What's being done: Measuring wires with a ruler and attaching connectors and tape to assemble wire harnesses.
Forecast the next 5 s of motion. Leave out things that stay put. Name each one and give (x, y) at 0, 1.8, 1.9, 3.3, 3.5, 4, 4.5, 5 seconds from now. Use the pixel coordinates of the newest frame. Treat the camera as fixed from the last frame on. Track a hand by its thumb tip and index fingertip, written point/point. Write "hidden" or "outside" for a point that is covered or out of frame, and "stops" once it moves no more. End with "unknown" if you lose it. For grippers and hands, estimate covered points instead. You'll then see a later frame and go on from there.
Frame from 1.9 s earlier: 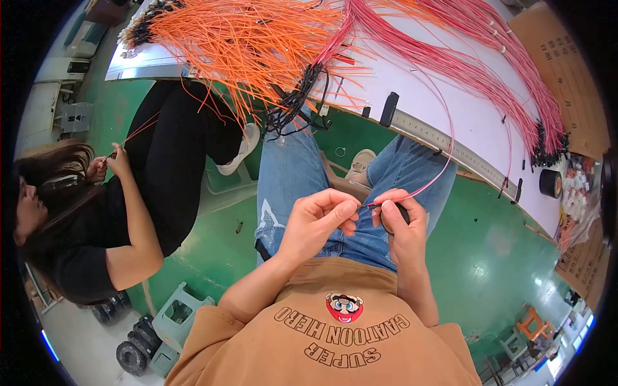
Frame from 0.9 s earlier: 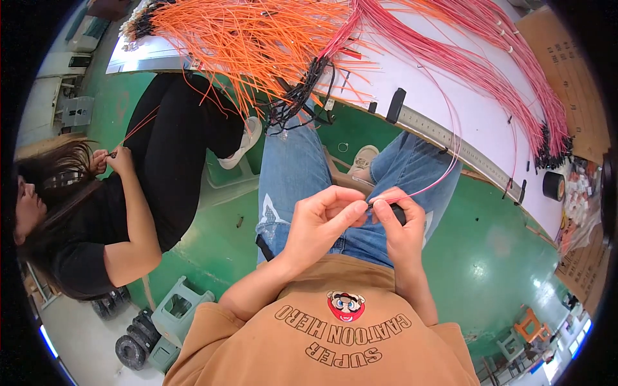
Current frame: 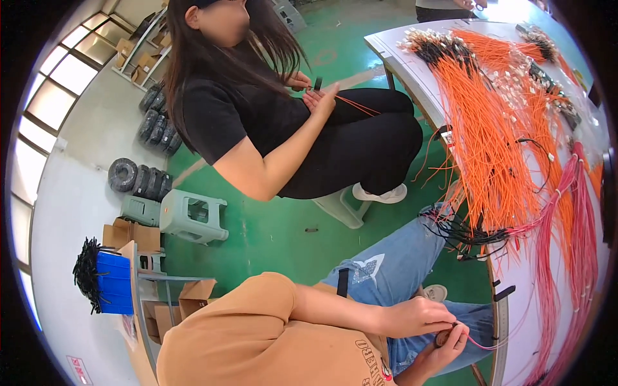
black electrical tape roll: (443, 338) (480, 358) (481, 360) (483, 355) (483, 355) (462, 353) (427, 346) (419, 335)
pink wire pair: (502, 343) (507, 355) (508, 355) (509, 352) (507, 354) (502, 337) (483, 341) (470, 330)
left hand: (443, 330)/(453, 320) (479, 291)/(490, 291) (480, 292)/(490, 291) (484, 313)/(496, 311) (485, 321)/(493, 319) (455, 314)/(456, 311) (421, 330)/(424, 326) (418, 327)/(418, 322)
right hand: (461, 327)/(452, 328) (488, 340)/(484, 341) (488, 340)/(485, 342) (492, 335)/(490, 337) (492, 335)/(490, 337) (484, 373)/(483, 325) (435, 370)/(452, 308) (423, 347)/(443, 303)

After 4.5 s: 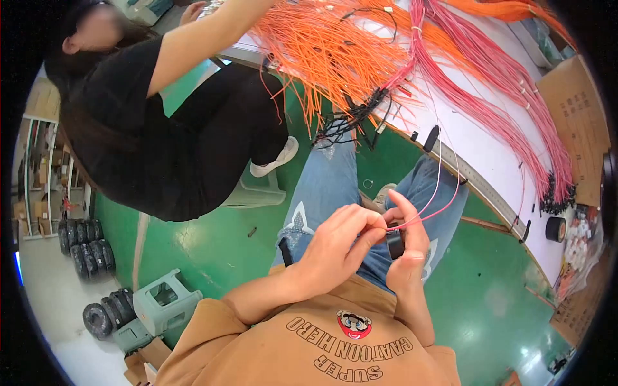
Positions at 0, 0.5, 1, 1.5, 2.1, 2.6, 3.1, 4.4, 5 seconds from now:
black electrical tape roll: (395, 243) (384, 240) (379, 225) (378, 225) (362, 241) (366, 248) (371, 242) (353, 240) (364, 243)
pink wire pair: (448, 196) (427, 198) (421, 195) (411, 185) (409, 199) (393, 210) (403, 204) (373, 199) (374, 179)
left hand: (378, 234)/(376, 229) (377, 234)/(374, 230) (364, 220)/(359, 217) (357, 216)/(353, 217) (348, 240)/(339, 225) (349, 253)/(333, 239) (345, 243)/(343, 240) (340, 257)/(344, 247) (335, 265)/(339, 259)
right hand: (418, 258)/(391, 193) (391, 247)/(383, 198) (368, 219)/(368, 217) (368, 221)/(369, 218) (357, 230)/(355, 230) (356, 248)/(354, 243) (354, 235)/(353, 237) (368, 253)/(378, 224) (360, 258)/(369, 232)

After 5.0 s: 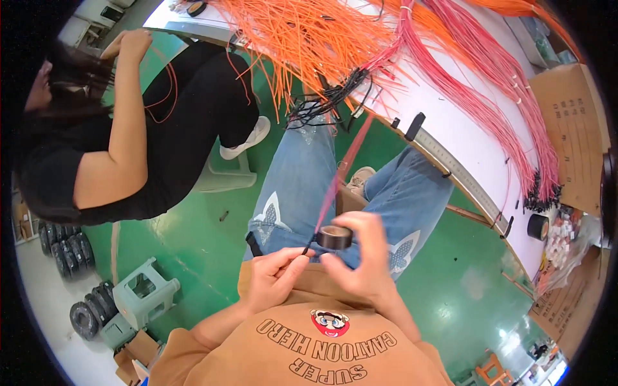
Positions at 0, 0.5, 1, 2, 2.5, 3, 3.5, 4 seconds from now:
black electrical tape roll: (334, 236) (310, 211) (353, 227) (336, 229) (316, 216) (326, 212) (336, 208) (305, 202)
pink wire pair: (346, 164) (361, 161) (348, 180) (345, 168) (339, 156) (340, 149) (333, 159) (323, 152)
left hand: (304, 259)/(308, 252) (311, 257)/(312, 247) (306, 256)/(308, 248) (306, 227)/(307, 231) (306, 235)/(314, 237) (307, 226)/(312, 224) (299, 220)/(298, 221) (290, 210)/(297, 217)
right hand: (330, 253)/(340, 225) (326, 214)/(336, 202) (333, 226)/(356, 223) (321, 235)/(337, 224) (312, 233)/(316, 210) (309, 203)/(330, 174) (322, 211)/(337, 201) (303, 216)/(312, 197)

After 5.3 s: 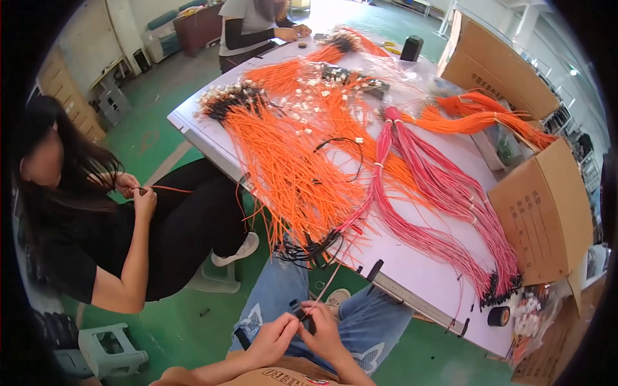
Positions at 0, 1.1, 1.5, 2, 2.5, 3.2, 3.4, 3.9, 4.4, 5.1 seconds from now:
black electrical tape roll: (305, 318) (308, 299) (313, 307) (317, 302) (311, 293) (313, 294) (317, 296) (314, 286) (329, 296) (299, 302)
pink wire pair: (326, 286) (340, 269) (325, 280) (331, 277) (332, 259) (331, 281) (333, 275) (332, 283) (327, 272) (311, 279)
left hand: (295, 324)/(298, 328) (308, 325)/(310, 318) (302, 312)/(304, 310) (308, 316)/(312, 315) (311, 314)/(311, 312) (315, 310)/(315, 307) (311, 308)/(319, 310) (314, 306)/(315, 303) (309, 305)/(307, 300) (292, 301)/(293, 308)
right hand: (295, 328)/(301, 312) (309, 290)/(321, 278) (306, 316)/(316, 308) (319, 311)/(322, 299) (311, 290)/(323, 279) (312, 286)/(328, 271) (320, 310)/(325, 293) (318, 289)/(331, 275) (319, 299)/(332, 291) (288, 320)/(296, 304)

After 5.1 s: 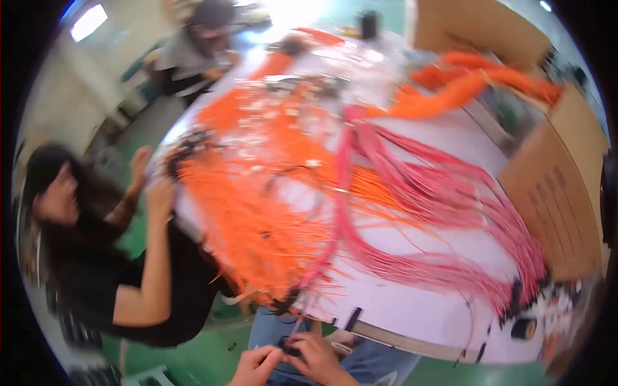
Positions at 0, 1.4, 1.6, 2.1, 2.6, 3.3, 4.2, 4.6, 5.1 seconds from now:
black electrical tape roll: (291, 346) (309, 332) (322, 320) (318, 331) (321, 326) (311, 314) (325, 307) (320, 284) (313, 287)
pink wire pair: (297, 325) (312, 318) (314, 304) (312, 320) (321, 313) (322, 306) (325, 296) (324, 307) (325, 285)
left hand: (278, 350)/(282, 355) (295, 339)/(302, 340) (302, 346)/(304, 339) (299, 339)/(310, 345) (306, 341)/(316, 344) (311, 332)/(321, 336) (312, 321)/(316, 322) (314, 322)/(316, 313) (312, 309)/(318, 311)
right hand: (282, 365)/(287, 350) (309, 339)/(314, 330) (317, 323)/(324, 312) (317, 340)/(320, 330) (335, 340)/(330, 320) (330, 326)/(331, 309) (325, 315)/(332, 304) (325, 292)/(337, 279) (311, 301)/(322, 277)

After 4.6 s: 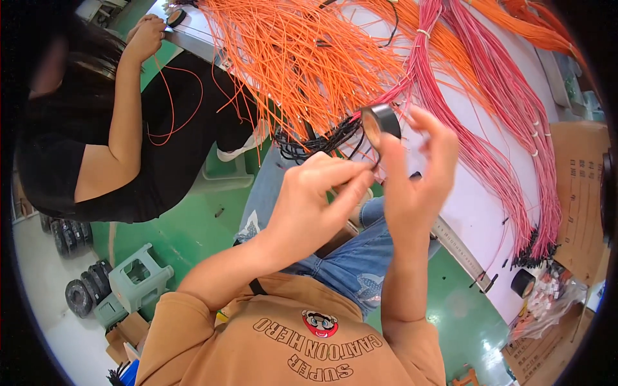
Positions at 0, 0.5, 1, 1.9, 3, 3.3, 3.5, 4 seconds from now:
black electrical tape roll: (381, 125) (361, 130) (403, 128) (395, 124) (408, 136) (411, 139) (416, 146) (431, 166)
pink wire pair: (378, 159) (389, 127) (380, 158) (377, 148) (391, 135) (387, 139) (383, 155) (368, 154)
left hand: (359, 179)/(363, 167) (366, 158)/(366, 164) (366, 171)/(362, 161) (365, 163)/(364, 156) (383, 132)/(376, 119) (381, 134)/(376, 122) (373, 118)/(370, 118) (363, 105)/(379, 117)
right hand: (386, 138)/(406, 124) (353, 151)/(378, 120) (383, 117)/(408, 119) (384, 122)/(401, 126) (399, 120)/(395, 128) (398, 121)/(399, 124) (383, 193)/(380, 199) (415, 145)/(405, 135)

